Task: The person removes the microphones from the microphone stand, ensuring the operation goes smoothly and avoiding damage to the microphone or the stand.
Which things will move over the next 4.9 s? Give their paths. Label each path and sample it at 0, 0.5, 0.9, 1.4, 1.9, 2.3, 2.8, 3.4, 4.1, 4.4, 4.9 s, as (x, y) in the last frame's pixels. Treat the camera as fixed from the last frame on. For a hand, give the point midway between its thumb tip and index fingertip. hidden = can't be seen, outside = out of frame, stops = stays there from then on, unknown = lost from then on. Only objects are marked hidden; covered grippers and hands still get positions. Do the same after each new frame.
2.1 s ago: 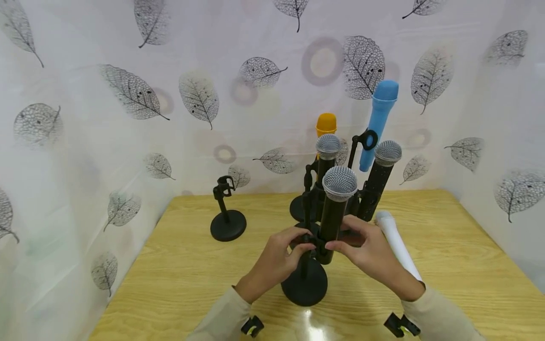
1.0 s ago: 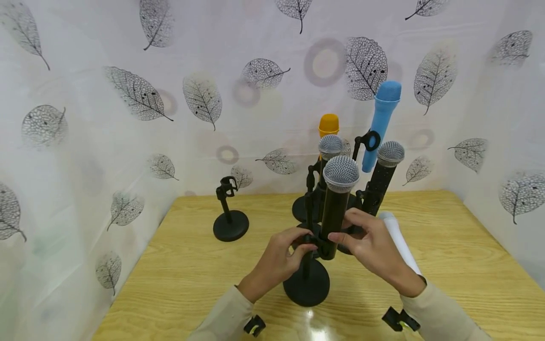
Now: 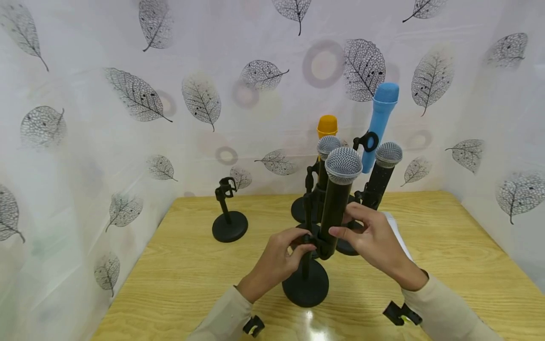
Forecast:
black microphone with silver mesh head: (335, 205) (338, 201) (342, 197) (344, 195) (346, 193) (347, 191) (349, 189) (352, 187) (354, 184) (354, 184) (379, 167)
right hand: (332, 228) (333, 224) (335, 219) (337, 217) (338, 214) (340, 212) (341, 211) (342, 209) (344, 207) (345, 207) (362, 193)

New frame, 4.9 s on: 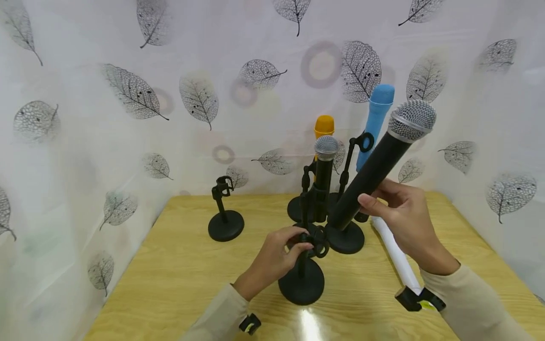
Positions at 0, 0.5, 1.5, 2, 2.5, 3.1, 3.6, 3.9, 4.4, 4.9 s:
black microphone with silver mesh head: (376, 167) (397, 175) (418, 202) (420, 212) (420, 224) (416, 236) (417, 246) (416, 249) stops
black mic stand with ring clip: (301, 265) (302, 265) (284, 262) (266, 258) (251, 252) (235, 247) (225, 248) (222, 248) stops
left hand: (313, 243) (311, 254) (288, 252) (270, 248) (252, 245) (236, 240) (225, 239) (221, 237) (217, 235) (214, 243)
right hand: (359, 192) (383, 194) (415, 214) (424, 221) (424, 229) (423, 239) (421, 247) (421, 250) stops

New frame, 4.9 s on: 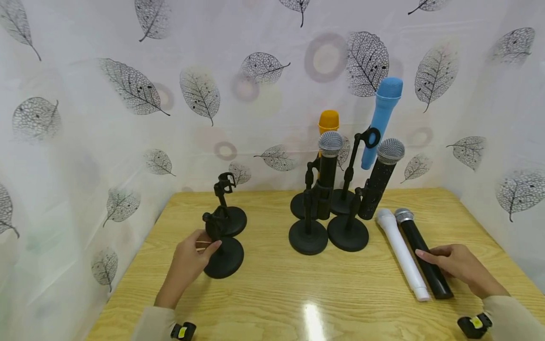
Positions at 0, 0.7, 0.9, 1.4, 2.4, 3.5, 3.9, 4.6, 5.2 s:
black microphone with silver mesh head: (326, 176) (326, 176) (326, 176) (326, 176) (326, 176) (319, 197) (318, 201) (317, 207) (317, 208)
black mic stand with round base: (308, 221) (308, 221) (308, 221) (308, 221) (309, 223) (301, 244) (299, 248) (297, 255) (297, 256)
left hand: (217, 240) (253, 277) (269, 269) (294, 219) (314, 196) (306, 218) (305, 222) stops
right hand: (426, 252) (428, 240) (418, 243) (387, 248) (349, 243) (334, 219) (326, 212) (315, 211) (312, 214)

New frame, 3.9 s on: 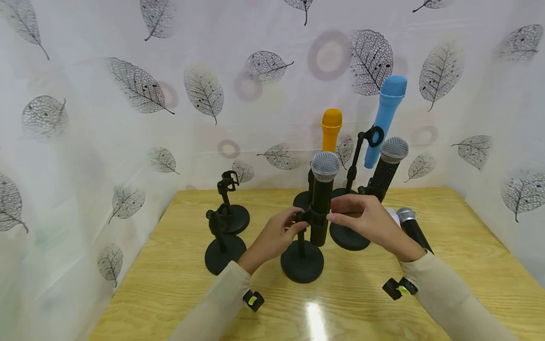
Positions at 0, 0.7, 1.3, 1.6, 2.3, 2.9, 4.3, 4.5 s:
right hand: (329, 211) (317, 210) stops

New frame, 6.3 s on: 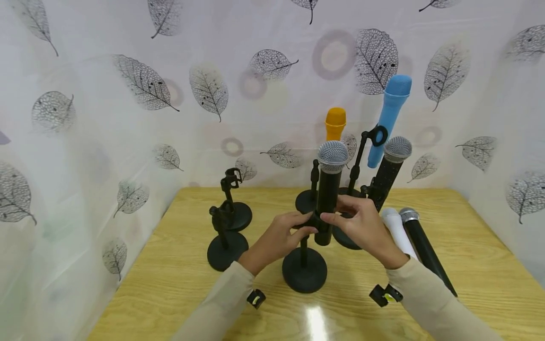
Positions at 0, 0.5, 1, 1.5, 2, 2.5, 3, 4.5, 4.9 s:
black microphone with silver mesh head: (327, 194) (327, 191) (328, 185) (327, 185) (327, 185) (326, 180) (336, 166) (371, 130) (388, 135)
right hand: (321, 207) (320, 205) (321, 200) (321, 206) (322, 207) (321, 203) (327, 192) (346, 168) (369, 169)

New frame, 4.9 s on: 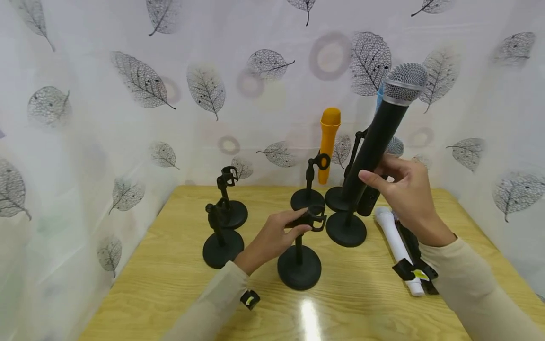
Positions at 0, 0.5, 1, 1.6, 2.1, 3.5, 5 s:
black microphone with silver mesh head: (381, 134) (411, 149) (432, 167) (434, 191) (434, 210) (437, 245) (436, 248)
black mic stand with round base: (300, 250) (300, 250) (298, 246) (285, 230) (278, 217) (268, 197) (266, 195)
left hand: (310, 221) (305, 246) (301, 244) (287, 228) (280, 215) (269, 194) (297, 207)
right hand: (362, 168) (395, 178) (421, 191) (435, 206) (436, 221) (442, 253) (440, 243)

